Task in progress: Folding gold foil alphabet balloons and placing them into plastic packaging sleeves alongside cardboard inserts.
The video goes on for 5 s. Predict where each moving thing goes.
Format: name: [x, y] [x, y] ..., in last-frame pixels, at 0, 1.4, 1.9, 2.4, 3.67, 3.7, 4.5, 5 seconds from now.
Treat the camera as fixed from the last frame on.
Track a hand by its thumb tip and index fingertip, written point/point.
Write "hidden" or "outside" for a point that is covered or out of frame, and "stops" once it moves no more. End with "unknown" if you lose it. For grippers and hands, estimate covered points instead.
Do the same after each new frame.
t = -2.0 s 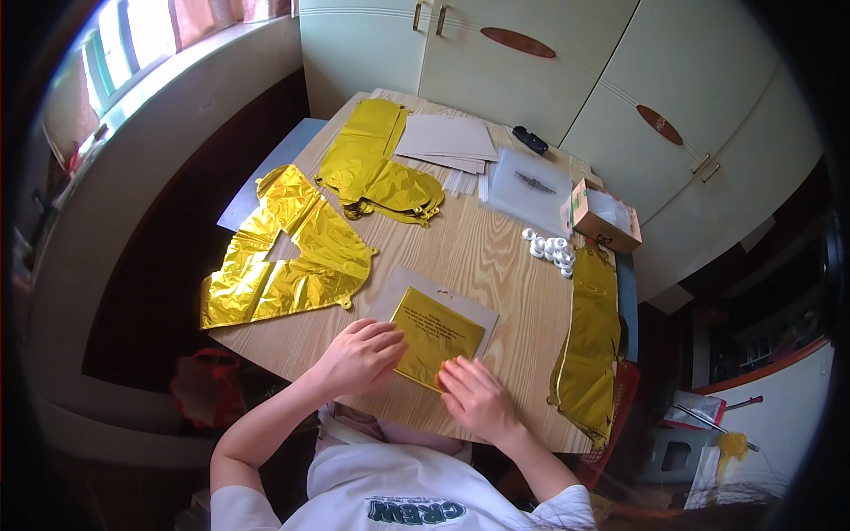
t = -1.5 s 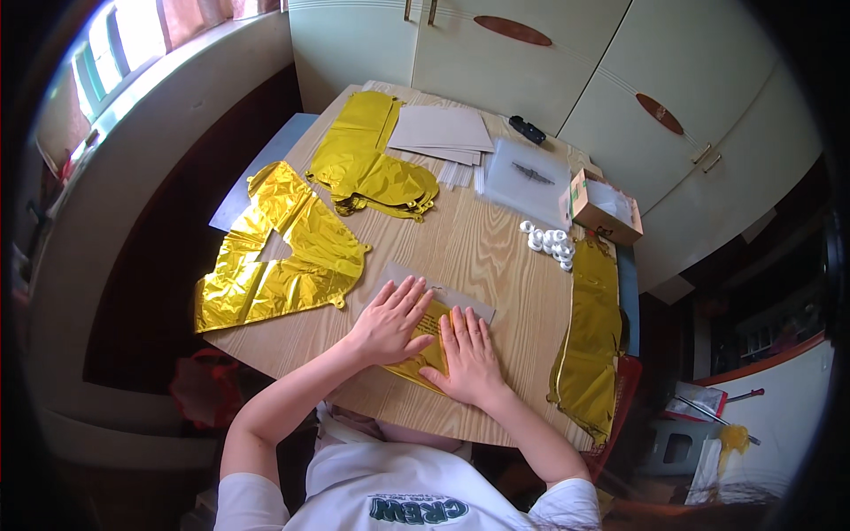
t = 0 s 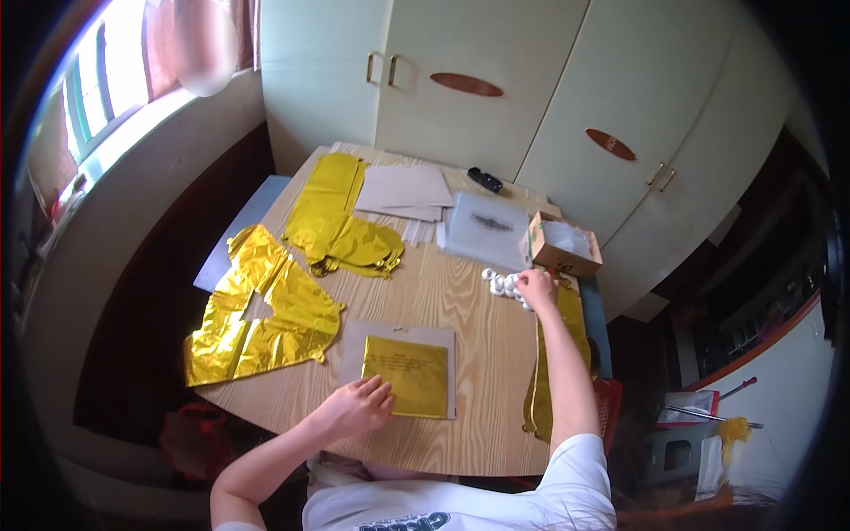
clear sleeve with folded gold balloon and cardboard insert: [401, 373] [388, 431] [388, 432] [388, 423] [393, 404] [393, 404] [398, 404] [402, 407]
left hand: [383, 412]/[385, 395] [361, 480]/[369, 460] [360, 474]/[371, 460] [363, 467]/[367, 453] [372, 445]/[381, 427] [372, 445]/[381, 427] [378, 448]/[388, 430] [383, 449]/[391, 433]
right hand: [517, 281]/[519, 279] [422, 474]/[419, 468] [423, 473]/[420, 468] [426, 462]/[425, 459] [408, 460]/[403, 447] [406, 464]/[401, 451] [372, 472]/[391, 432] [379, 486]/[396, 446]

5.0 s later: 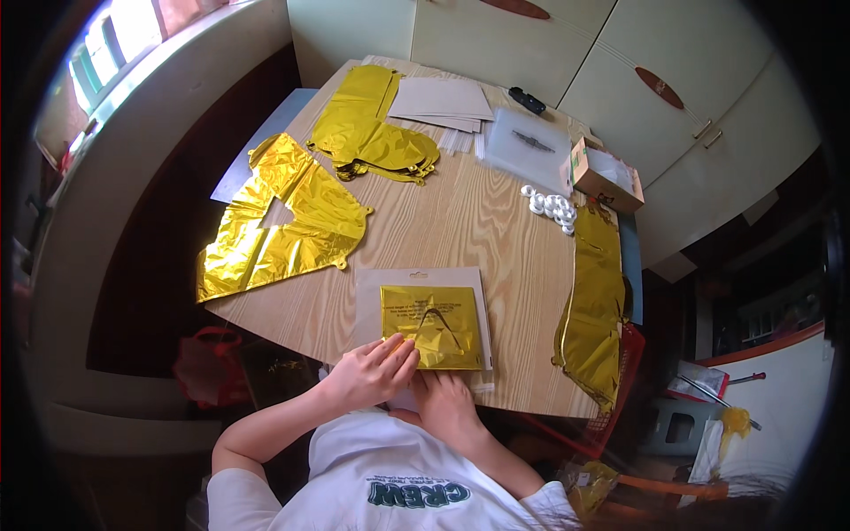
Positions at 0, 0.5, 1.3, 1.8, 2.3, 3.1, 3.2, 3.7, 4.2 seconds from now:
clear sleeve with folded gold balloon and cardboard insert: [425, 324] [424, 319] [417, 306] stops
thin white plastic straw: hidden hidden hidden hidden [497, 315] [475, 372] [476, 372] [473, 366] [471, 335]
left hand: [401, 370]/[411, 352] [400, 369]/[409, 348] [443, 354]/[462, 307] [443, 357]/[460, 307] [438, 370]/[460, 305] [432, 354]/[454, 304] unknown
right hand: [393, 413]/[415, 368] [398, 420]/[420, 371] [478, 169]/[474, 165] [453, 159]/[454, 160] [497, 350]/[500, 343] [476, 409]/[481, 409] [475, 409]/[481, 409] [473, 404]/[472, 400] [477, 372]/[476, 361]

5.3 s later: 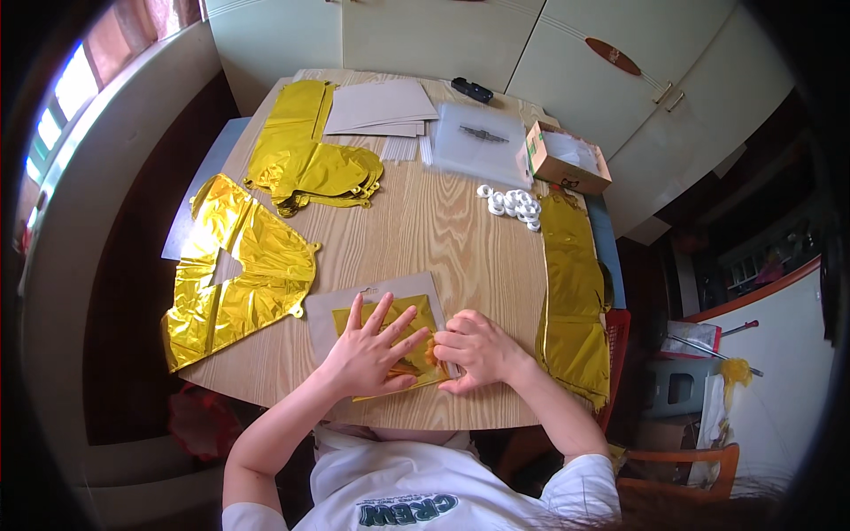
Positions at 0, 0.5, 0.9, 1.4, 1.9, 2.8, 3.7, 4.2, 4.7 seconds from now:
right hand: [445, 383]/[443, 355] [457, 379]/[450, 354] [454, 374]/[444, 353] [454, 388]/[437, 377] [452, 385]/[438, 377] [445, 391]/[438, 378] [406, 382]/[402, 309] [392, 413]/[380, 387] [366, 433]/[357, 420]

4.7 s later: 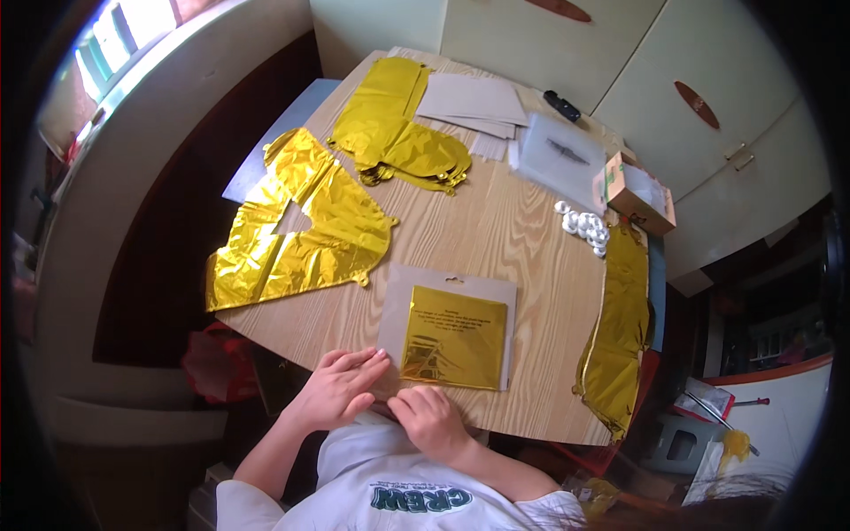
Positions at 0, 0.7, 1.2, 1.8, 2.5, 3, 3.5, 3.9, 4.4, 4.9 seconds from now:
clear sleeve with folded gold balloon and cardboard insert: [449, 333] [456, 329] [457, 329] [458, 330] [459, 330] [463, 345] [460, 346] stops
left hand: [374, 398]/[385, 360] [372, 405]/[395, 361] [377, 403]/[397, 366] [383, 403]/[401, 370] [383, 402]/[401, 369] [389, 404]/[399, 378] [388, 402]/[391, 387] [389, 401]/[395, 390] [390, 400]/[395, 390] [380, 398]/[382, 396]
right hand: [399, 414]/[394, 400] [401, 413]/[398, 404] [398, 403]/[402, 403] [395, 403]/[401, 397] [394, 400]/[398, 396] [580, 409]/[569, 414] [517, 423]/[523, 405] [517, 401]/[516, 393] [517, 400]/[518, 396] [498, 437]/[515, 406]

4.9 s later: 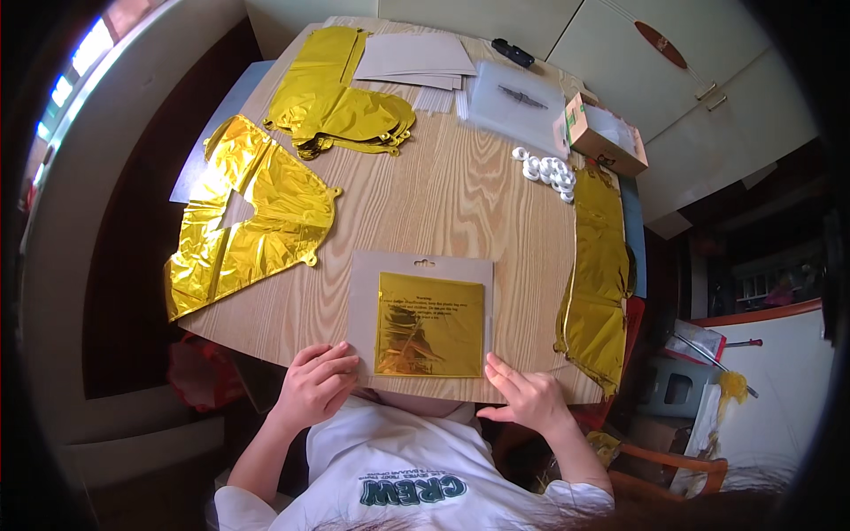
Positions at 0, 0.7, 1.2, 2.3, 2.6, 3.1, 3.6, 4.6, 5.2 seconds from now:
clear sleeve with folded gold balloon and cardboard insert: [424, 321] [420, 319] [421, 316] [420, 315] [422, 313] [422, 315] [420, 314] [447, 300] [429, 280]
left hand: [350, 381]/[351, 379] [346, 365]/[346, 369] [347, 358]/[346, 367] [340, 359]/[336, 352] [396, 390]/[409, 360] [389, 394]/[384, 346] [387, 388]/[369, 341] [374, 302]/[378, 267] [387, 274]/[383, 228]
right hand: [481, 406]/[493, 371] [485, 370]/[491, 371] [484, 363]/[492, 372] [480, 366]/[479, 355] [476, 367]/[474, 356] [481, 360]/[481, 354] [476, 366]/[486, 354] [518, 321]/[527, 310] [475, 300]/[509, 260]

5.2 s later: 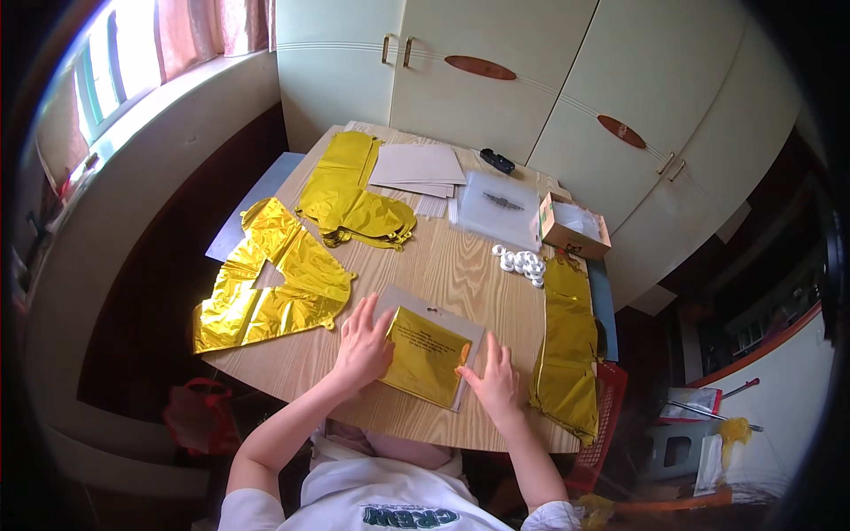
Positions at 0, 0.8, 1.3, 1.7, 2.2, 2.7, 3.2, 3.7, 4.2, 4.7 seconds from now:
clear sleeve with folded gold balloon and cardboard insert: [422, 350] [415, 352] [415, 352] [417, 348] [430, 328] [487, 368] [642, 428] [567, 439] [564, 438] hidden
left hand: [388, 343]/[388, 306] [433, 372]/[418, 324] [429, 359]/[408, 313] [411, 332]/[386, 293] [380, 302]/[382, 288] [433, 378]/[448, 371] [470, 426]/[497, 414] [438, 413]/[460, 402] [434, 413]/[455, 403] [448, 432]/[468, 421]
right hand: [460, 367]/[487, 334] [428, 393]/[447, 345] [428, 391]/[446, 343] [425, 388]/[447, 339] [473, 350]/[524, 310] [518, 397]/[532, 361] [640, 444]/[642, 447] [573, 452]/[575, 452] [568, 454]/[569, 454] [625, 450]/[611, 450]

